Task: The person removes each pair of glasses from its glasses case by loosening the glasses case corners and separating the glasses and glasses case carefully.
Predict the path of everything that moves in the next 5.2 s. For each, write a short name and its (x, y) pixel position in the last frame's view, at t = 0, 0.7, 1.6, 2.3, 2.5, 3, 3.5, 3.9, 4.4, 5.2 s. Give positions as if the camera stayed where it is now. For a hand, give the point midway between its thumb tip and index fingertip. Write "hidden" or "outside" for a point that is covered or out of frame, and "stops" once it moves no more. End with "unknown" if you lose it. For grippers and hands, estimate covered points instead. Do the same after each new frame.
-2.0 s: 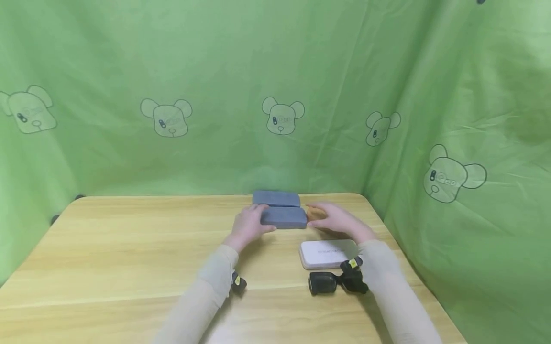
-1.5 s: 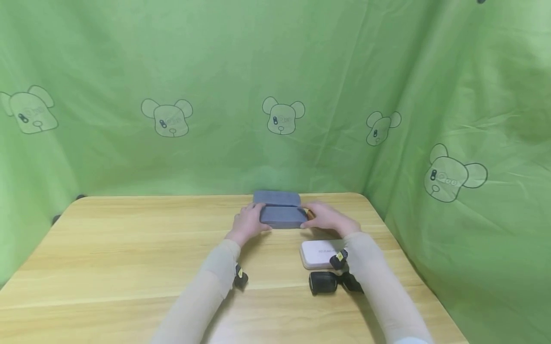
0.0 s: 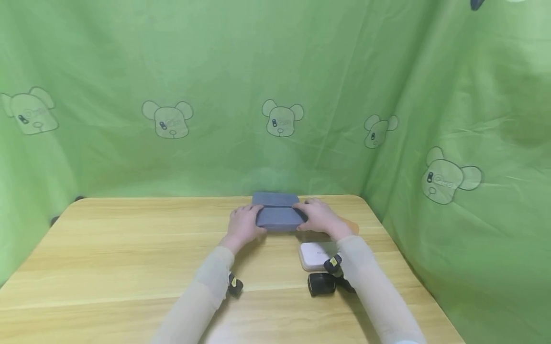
gray glasses case: (280, 219) (277, 224) (272, 239) (271, 249) (272, 251) stops
left hand: (278, 217) (273, 222) (267, 237) (265, 248) (266, 251) (267, 254) (268, 254) (271, 252) (268, 243) (265, 253)
right hand: (308, 216) (306, 223) (301, 237) (299, 246) (299, 248) (300, 252) (299, 252) (297, 248) (292, 243) (281, 251)

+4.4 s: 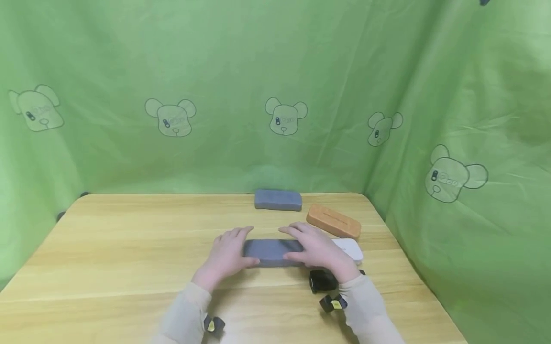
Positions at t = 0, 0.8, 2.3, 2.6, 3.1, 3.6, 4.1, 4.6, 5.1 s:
right hand: (294, 241) (284, 249) (287, 245) (287, 243) (287, 241) (289, 238) (289, 237) (289, 234) (290, 225)

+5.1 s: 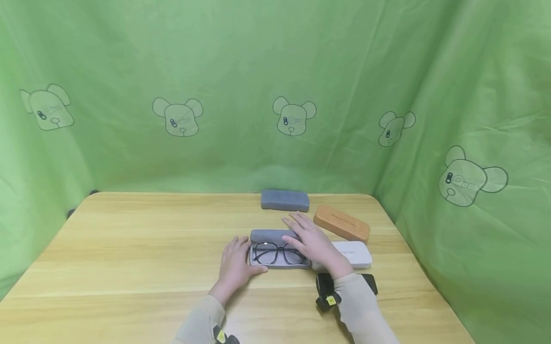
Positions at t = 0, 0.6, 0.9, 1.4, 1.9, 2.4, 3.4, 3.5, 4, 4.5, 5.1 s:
right hand: (297, 226) (297, 226) (298, 224) (298, 228) (296, 235) (291, 246) (292, 249) stops

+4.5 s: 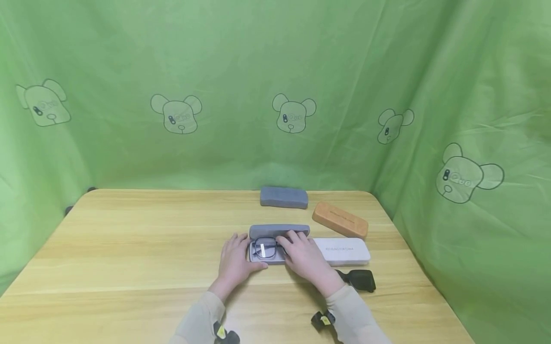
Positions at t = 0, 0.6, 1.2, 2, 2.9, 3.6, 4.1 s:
black-framed clear eyeglasses: (279, 247) (280, 249) (279, 247) (281, 246) (288, 258) (285, 270) (285, 276)
right hand: (294, 244) (295, 246) (295, 244) (296, 243) (305, 256) (303, 266) (303, 272)

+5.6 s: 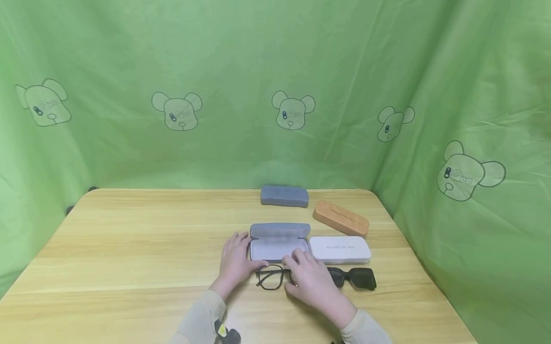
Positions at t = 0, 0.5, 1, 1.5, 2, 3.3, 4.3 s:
right hand: (300, 273) (298, 268) (300, 256) (301, 237) (300, 226) (294, 224) (290, 238)

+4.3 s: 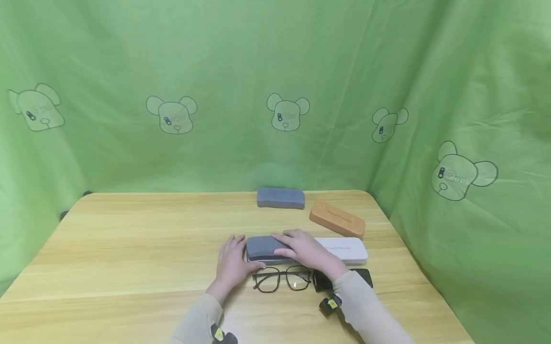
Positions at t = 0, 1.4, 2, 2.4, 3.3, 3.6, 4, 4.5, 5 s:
left hand: (270, 250) (270, 250) (270, 250) (270, 250) (272, 241) (272, 233) (273, 226) (280, 220) (290, 215)
right hand: (287, 240) (286, 245) (286, 246) (287, 246) (309, 227) (324, 219) (340, 210) (356, 208) (362, 212)

